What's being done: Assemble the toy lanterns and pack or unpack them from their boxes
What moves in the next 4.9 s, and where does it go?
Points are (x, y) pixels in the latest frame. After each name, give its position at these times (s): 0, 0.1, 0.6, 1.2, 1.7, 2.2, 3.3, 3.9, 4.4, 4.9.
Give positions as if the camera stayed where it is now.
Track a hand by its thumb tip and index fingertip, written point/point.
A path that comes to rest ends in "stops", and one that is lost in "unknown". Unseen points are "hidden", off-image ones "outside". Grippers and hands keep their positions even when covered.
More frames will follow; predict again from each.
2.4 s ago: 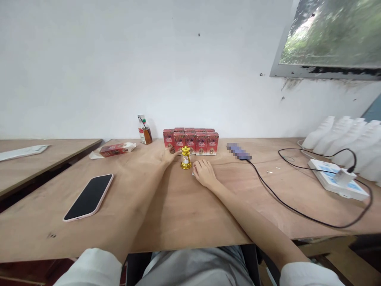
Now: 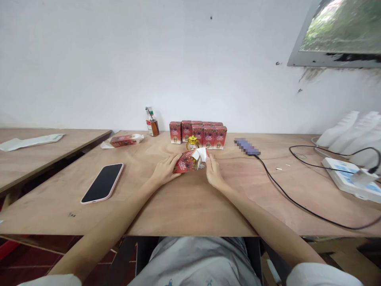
red lantern box: (188, 161) (188, 161) (187, 158) (189, 161) (190, 160) (157, 142) (169, 154) (167, 159) (166, 160) (163, 161)
left hand: (181, 172)/(182, 154) (181, 171)/(181, 153) (180, 167)/(179, 152) (181, 169)/(182, 154) (181, 168)/(182, 154) (164, 152)/(154, 145) (169, 163)/(177, 157) (171, 173)/(178, 164) (168, 176)/(180, 162) (174, 176)/(181, 163)
right hand: (206, 158)/(201, 156) (209, 156)/(204, 151) (200, 162)/(197, 157) (199, 164)/(198, 157) (200, 161)/(199, 161) (213, 155)/(212, 156) (181, 186)/(178, 178) (183, 178)/(190, 167) (188, 180)/(191, 172) (184, 176)/(187, 174)

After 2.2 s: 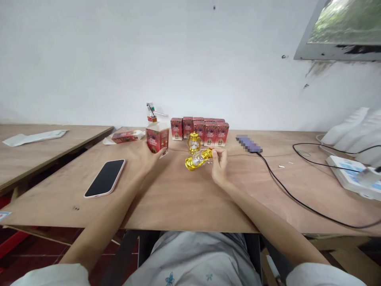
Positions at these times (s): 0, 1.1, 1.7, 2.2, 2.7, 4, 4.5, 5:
red lantern box: (158, 137) (170, 150) (167, 154) (166, 155) (163, 156) hidden (122, 143) (122, 143)
left hand: (165, 148)/(156, 141) (170, 159)/(178, 153) (172, 170)/(179, 161) (169, 172)/(181, 158) (175, 172)/(182, 159) unknown
right hand: (215, 152)/(213, 152) (182, 182)/(179, 174) (184, 174)/(191, 163) (189, 177)/(192, 168) (185, 172)/(188, 170) (189, 182)/(187, 182) (196, 168)/(199, 157) (194, 166)/(200, 147)

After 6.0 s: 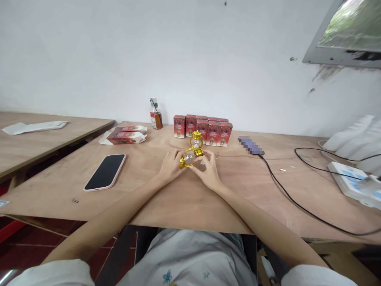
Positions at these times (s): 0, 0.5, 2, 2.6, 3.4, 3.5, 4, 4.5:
gold toy lantern: (190, 157) (188, 157) (191, 162) (188, 161) (171, 151) (172, 152) (178, 157) (177, 157)
white battery cover: hidden hidden hidden hidden (172, 151) (173, 152) (178, 157) (177, 157)
left hand: (188, 165)/(187, 154) (189, 164)/(185, 154) (184, 161)/(184, 156) (183, 159)/(182, 156) (176, 154)/(169, 143) (177, 154)/(171, 144) (180, 160)/(179, 151) (180, 159)/(178, 149)
right hand: (191, 166)/(194, 163) (198, 158)/(200, 163) (202, 166)/(200, 163) (203, 158)/(204, 161) (227, 145)/(228, 150) (224, 147)/(225, 151) (213, 156)/(213, 158) (209, 157)/(209, 159)

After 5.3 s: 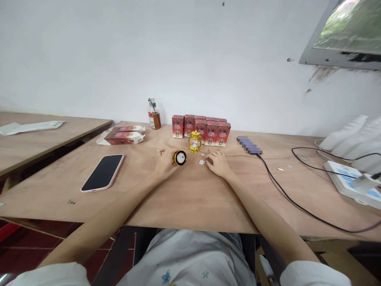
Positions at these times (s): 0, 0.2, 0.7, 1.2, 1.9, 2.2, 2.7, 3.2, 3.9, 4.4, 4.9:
gold toy lantern: (179, 158) (179, 158) (180, 159) (180, 159) (183, 162) (186, 165) (183, 163) (187, 168) stops
white battery cover: (180, 158) (180, 158) (181, 159) (182, 159) (184, 162) (187, 165) (184, 163) (190, 170) stops
left hand: (181, 161)/(180, 151) (181, 161)/(180, 151) (181, 162)/(181, 153) (181, 163)/(181, 153) (184, 166)/(185, 157) (188, 168)/(189, 160) (184, 166)/(186, 158) (188, 171)/(193, 162) (188, 170)/(190, 159) (187, 170)/(189, 161) (187, 170)/(188, 162)
right hand: (207, 161)/(205, 160) (210, 160)/(207, 160) (218, 162)/(212, 160) (206, 158)/(204, 155) (200, 160)/(198, 160) (190, 168)/(189, 168) (201, 157)/(200, 157) (209, 151)/(208, 153) (194, 165)/(191, 165) (192, 168)/(188, 167) (190, 166)/(190, 167)

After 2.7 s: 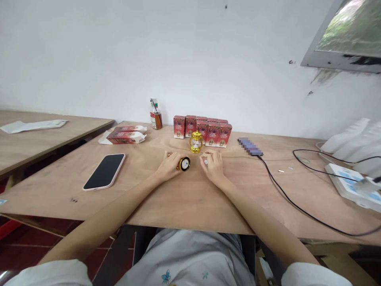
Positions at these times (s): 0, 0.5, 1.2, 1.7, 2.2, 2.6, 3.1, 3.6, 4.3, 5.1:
white battery cover: (185, 164) (190, 170) (188, 167) (187, 168) (188, 169) (199, 160) (205, 162) hidden hidden hidden
left hand: (185, 167)/(187, 159) (189, 172)/(194, 162) (189, 171)/(191, 160) (188, 171)/(189, 162) (188, 170)/(189, 163) (188, 168)/(188, 158) (188, 168)/(188, 158) (190, 170)/(190, 160) stops
right hand: (202, 158)/(201, 158) (209, 152)/(208, 154) (194, 166)/(191, 165) (193, 168)/(189, 168) (191, 167)/(190, 167) (202, 157)/(201, 159) (205, 160)/(205, 160) (192, 170)/(187, 168) stops

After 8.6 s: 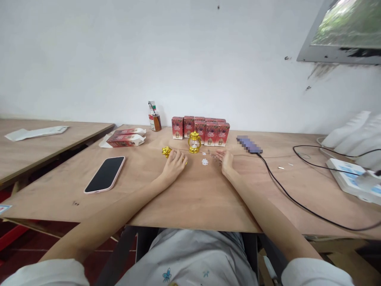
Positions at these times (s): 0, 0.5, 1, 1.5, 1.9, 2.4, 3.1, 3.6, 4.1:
gold toy lantern: (173, 155) (181, 143) (182, 141) stops
left hand: (182, 160)/(187, 158) (188, 156)/(193, 149) unknown
right hand: (225, 151)/(219, 151) (228, 146)/(222, 148) (225, 146)/(221, 149) (225, 147)/(223, 149) (225, 147)/(222, 149) (228, 146)/(229, 143) (221, 142)/(226, 136) unknown

